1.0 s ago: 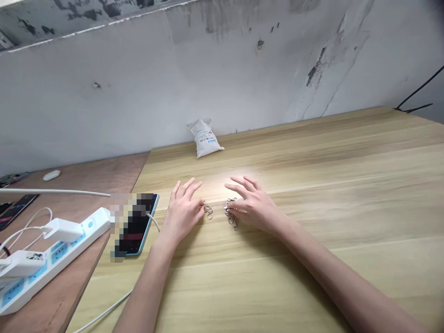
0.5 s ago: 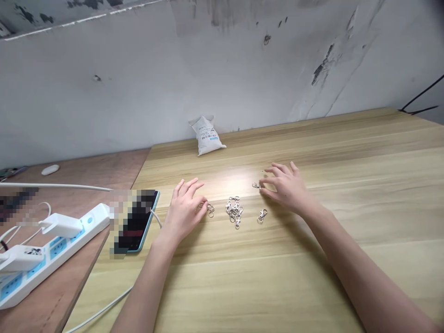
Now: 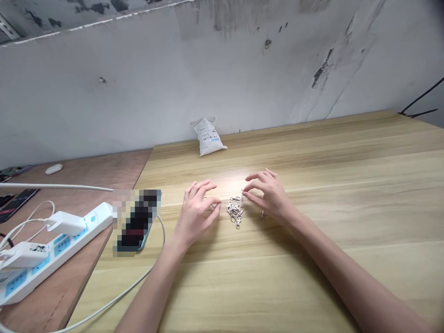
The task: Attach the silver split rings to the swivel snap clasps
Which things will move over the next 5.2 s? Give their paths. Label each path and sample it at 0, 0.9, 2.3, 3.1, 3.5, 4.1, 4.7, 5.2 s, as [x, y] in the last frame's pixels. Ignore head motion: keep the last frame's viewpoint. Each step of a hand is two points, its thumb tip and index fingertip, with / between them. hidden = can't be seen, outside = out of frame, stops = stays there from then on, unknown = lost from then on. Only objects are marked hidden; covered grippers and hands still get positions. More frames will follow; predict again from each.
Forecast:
silver swivel snap clasp: [243, 193] [225, 198] [228, 204] [233, 201] hidden hidden hidden hidden
silver swivel snap clasp: [263, 215] [263, 215] [263, 215] [263, 215] [263, 215] [259, 214] [238, 197] [230, 201]
left hand: [218, 203]/[221, 205] [219, 200]/[222, 200] [222, 204]/[226, 206] [204, 205]/[206, 207] [206, 203]/[209, 205] [209, 202]/[211, 204] [219, 204]/[224, 205] [226, 203]/[228, 202]
right hand: [244, 191]/[246, 193] [230, 205]/[220, 201] [228, 209]/[226, 207] [238, 202]/[237, 203] [269, 218]/[269, 209] [265, 216]/[263, 217] [240, 198]/[243, 202] [229, 199]/[227, 207]

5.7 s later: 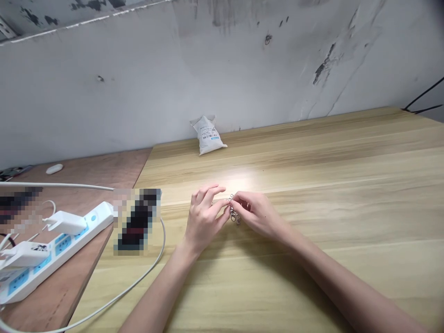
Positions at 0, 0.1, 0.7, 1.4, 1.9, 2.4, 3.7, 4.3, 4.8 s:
right hand: [233, 203]/[237, 213] [234, 202]/[239, 214] [234, 205]/[240, 215] [231, 208]/[235, 216] [228, 207]/[226, 210] [237, 201]/[230, 204] [229, 211]/[232, 217] [239, 198]/[237, 201] [230, 208]/[225, 213]

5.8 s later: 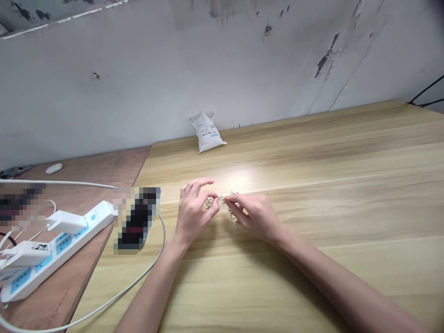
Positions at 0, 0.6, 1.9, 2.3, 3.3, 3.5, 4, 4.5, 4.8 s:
right hand: [231, 203]/[226, 202] [233, 202]/[230, 202] [231, 194]/[227, 194] [229, 196]/[224, 197] [231, 193]/[227, 194] [231, 192]/[229, 195] [227, 197]/[223, 203] [227, 197]/[224, 202] [230, 200]/[227, 203]

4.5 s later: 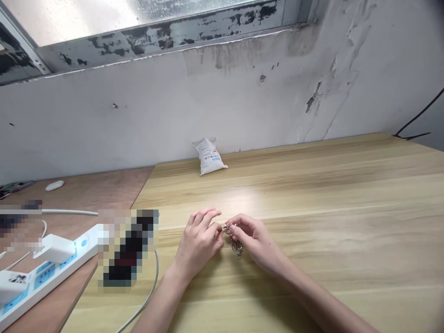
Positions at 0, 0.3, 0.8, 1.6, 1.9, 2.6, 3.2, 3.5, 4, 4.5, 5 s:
silver swivel snap clasp: [225, 228] [225, 227] [225, 228] [225, 227] [225, 228] [225, 229] [234, 220] [250, 207] hidden hidden hidden
silver swivel snap clasp: hidden hidden hidden hidden hidden hidden hidden hidden hidden [235, 217] [227, 225]
left hand: [218, 228]/[221, 231] [217, 226]/[219, 231] [217, 228]/[221, 232] [218, 229]/[223, 231] [217, 226]/[222, 230] [220, 231]/[223, 226] [216, 226]/[216, 227] [202, 223]/[205, 223] [203, 221]/[204, 226] [208, 223]/[209, 226] [212, 223]/[212, 226]
right hand: [229, 225]/[226, 230] [232, 228]/[229, 231] [233, 226]/[228, 229] [224, 228]/[225, 229] [227, 228]/[225, 230] [234, 230]/[226, 227] [240, 222]/[238, 225] [256, 209]/[253, 208] [240, 218]/[239, 222] [241, 214]/[241, 219] [234, 221]/[233, 226]

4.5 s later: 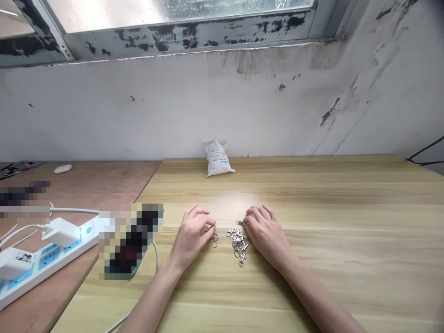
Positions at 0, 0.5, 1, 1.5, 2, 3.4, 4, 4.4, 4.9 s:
silver swivel snap clasp: [240, 223] [233, 231] [230, 233] [230, 233] [231, 232] [245, 217] [261, 217] stops
silver split ring: [214, 226] [218, 228] [224, 230] [226, 233] [230, 232] [247, 220] hidden hidden hidden
left hand: [213, 225]/[214, 229] [217, 226]/[217, 229] [220, 230]/[223, 233] [223, 232]/[223, 237] [230, 235]/[231, 238] [221, 228]/[222, 224] [213, 230]/[216, 229] [213, 229]/[215, 231] [212, 224]/[214, 226]
right hand: [247, 220]/[246, 226] [240, 227]/[237, 231] [237, 231]/[236, 235] [239, 230]/[239, 234] [234, 232]/[232, 233] [249, 219]/[248, 222] [232, 234]/[229, 233] [232, 236]/[230, 239] [233, 233]/[233, 241]

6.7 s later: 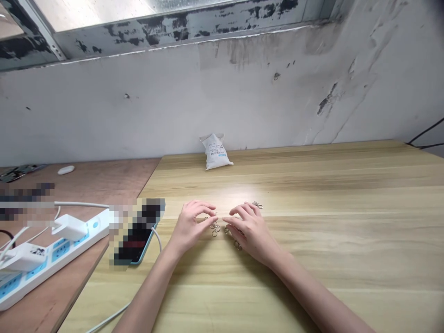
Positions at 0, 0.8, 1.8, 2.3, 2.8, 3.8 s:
silver split ring: [217, 217] [222, 220] [225, 220] [224, 220] [224, 221] [226, 218]
left hand: [217, 217]/[215, 219] [222, 221]/[219, 223] [223, 224]/[223, 226] [221, 222]/[221, 226] [223, 223]/[223, 227] [224, 218]/[224, 220]
right hand: [229, 224]/[223, 221] [233, 220]/[234, 227] [236, 218]/[235, 221] [233, 219]/[230, 223] [237, 213]/[234, 206] [234, 219]/[230, 223]

